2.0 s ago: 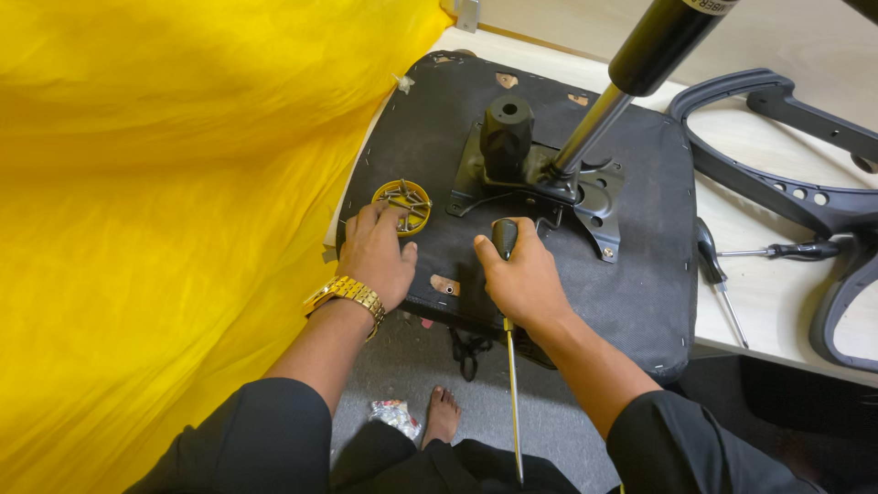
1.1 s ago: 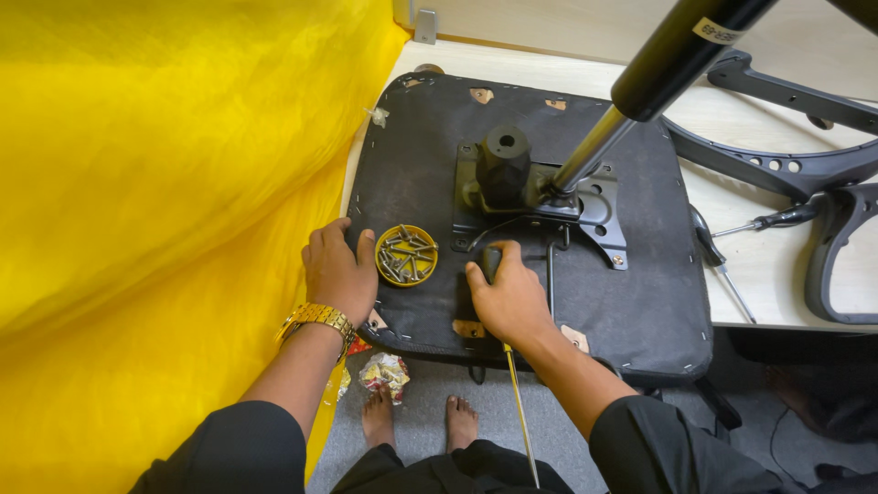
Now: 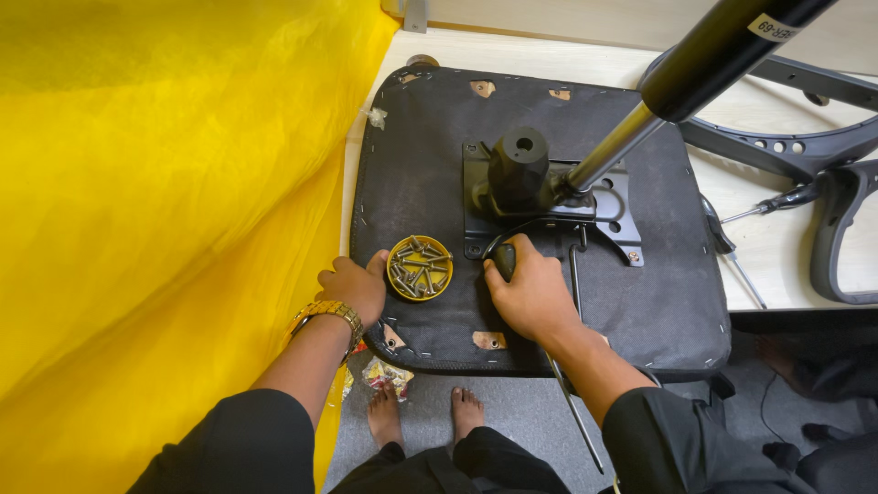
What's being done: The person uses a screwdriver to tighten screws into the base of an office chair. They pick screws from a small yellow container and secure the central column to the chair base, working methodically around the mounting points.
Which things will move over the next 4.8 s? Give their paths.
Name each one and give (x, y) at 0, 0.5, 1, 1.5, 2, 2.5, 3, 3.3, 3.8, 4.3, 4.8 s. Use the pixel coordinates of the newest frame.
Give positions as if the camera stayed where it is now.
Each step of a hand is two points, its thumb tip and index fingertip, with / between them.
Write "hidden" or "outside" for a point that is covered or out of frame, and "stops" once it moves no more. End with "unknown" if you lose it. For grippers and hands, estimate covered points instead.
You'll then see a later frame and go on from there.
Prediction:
long screwdriver with black handle: (538, 336) (537, 337) (541, 339) (543, 339) (554, 293) (599, 263) (578, 272) (567, 254) (515, 181) (480, 136) (441, 71)
black office chair seat with column and base: (538, 224) (532, 224) (530, 228) (527, 227) (527, 256) (520, 290) (520, 280) (518, 270) (505, 247) (502, 234) (500, 224)
small yellow container of screws: (420, 268) (420, 268) (420, 268) (420, 268) (414, 297) (408, 305) (413, 308) (414, 308) (411, 311) (402, 293) (402, 293)
small metal screw: hidden hidden hidden hidden hidden hidden hidden hidden hidden (422, 274) (441, 251)
left hand: (383, 255)/(343, 269) (377, 255)/(340, 277) (379, 268)/(342, 291) (380, 268)/(343, 290) (409, 296)/(398, 269) (416, 318)/(422, 291) (420, 322)/(422, 293) (428, 316)/(427, 294) (431, 303)/(424, 296) (424, 280)/(415, 277) (439, 262)/(432, 251)
right hand: (488, 264)/(504, 250) (483, 264)/(496, 256) (485, 270)/(500, 263) (480, 271)/(501, 261) (553, 203)/(503, 209) unknown

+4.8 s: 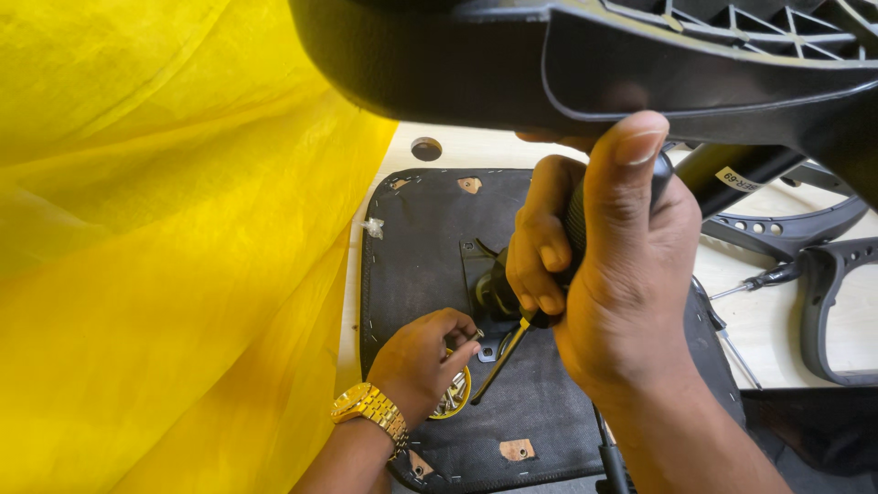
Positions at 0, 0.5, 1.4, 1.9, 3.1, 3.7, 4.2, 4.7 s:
long screwdriver with black handle: (565, 272) (535, 267) (481, 297) (491, 289) (454, 282) (458, 222) (484, 188) (476, 208)
small metal screw: (476, 336) (462, 316) hidden hidden hidden hidden (466, 211) (464, 238)
left hand: (476, 348)/(466, 335) (464, 328)/(470, 307) (474, 334)/(450, 267) (448, 310)/(457, 275) (422, 296)/(433, 292) (446, 263)/(453, 228) (440, 277)/(451, 236) (435, 281)/(452, 238)
right hand: (658, 140)/(576, 257) (488, 183)/(487, 213) (458, 312)/(482, 314) (475, 300)/(483, 306) (440, 290)/(458, 280) (441, 229)/(459, 216) (474, 204)/(476, 209) (475, 235)/(475, 235)

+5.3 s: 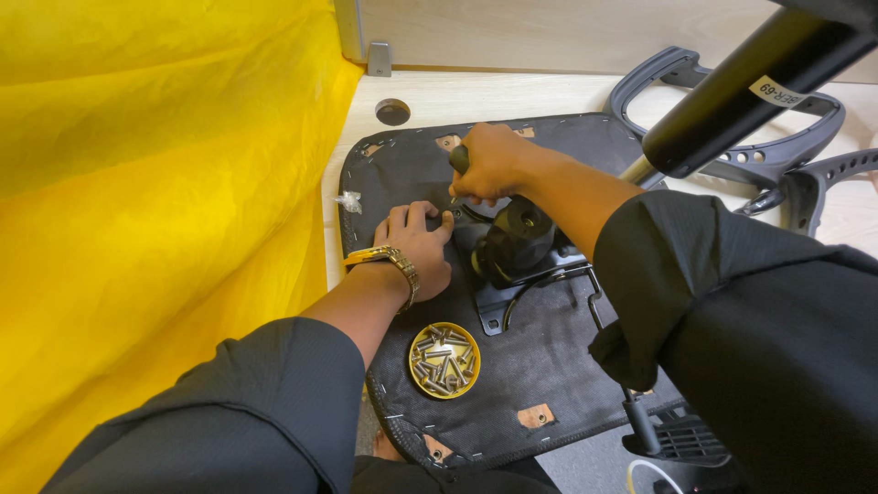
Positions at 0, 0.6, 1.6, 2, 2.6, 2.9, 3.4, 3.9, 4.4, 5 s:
right hand: (456, 190)/(467, 192) (462, 205)/(482, 197) (458, 201)/(475, 205) (456, 205)/(465, 194) (458, 212)/(469, 194) (458, 205)/(478, 196) (461, 208)/(468, 194) (453, 201)/(485, 205) (455, 208)/(485, 189) (459, 204)/(471, 202)

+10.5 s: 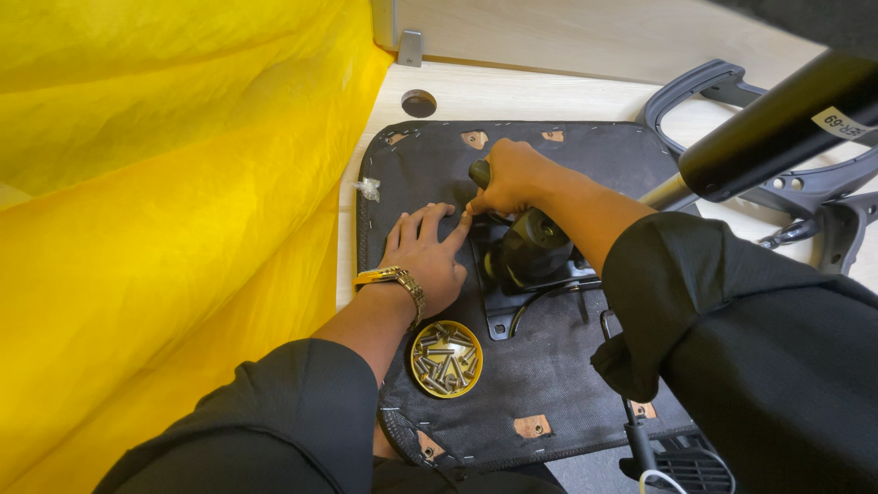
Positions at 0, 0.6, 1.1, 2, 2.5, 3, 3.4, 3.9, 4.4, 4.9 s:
right hand: (472, 210)/(496, 197) (472, 212)/(491, 206) (473, 206)/(491, 209) (468, 207)/(497, 209) (473, 213)/(493, 205) (474, 212)/(487, 195) (477, 212)/(479, 185) (470, 208)/(486, 177) (475, 213)/(484, 181) (474, 207)/(490, 194)

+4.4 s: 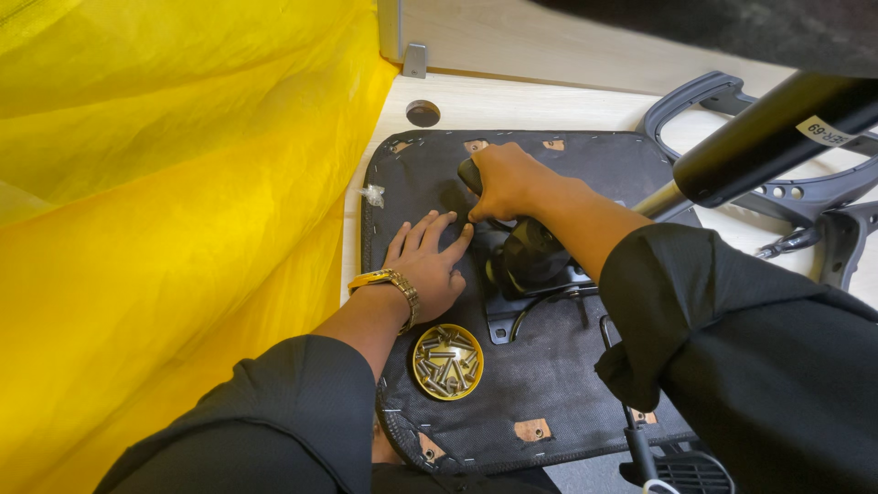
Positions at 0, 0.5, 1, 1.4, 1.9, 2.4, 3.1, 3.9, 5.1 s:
right hand: (476, 220)/(484, 189) (474, 214)/(490, 201) (476, 215)/(499, 209) (479, 219)/(494, 200) (477, 220)/(497, 199) (470, 202)/(485, 190) (472, 211)/(494, 204) (480, 222)/(496, 207) (476, 218)/(490, 197)

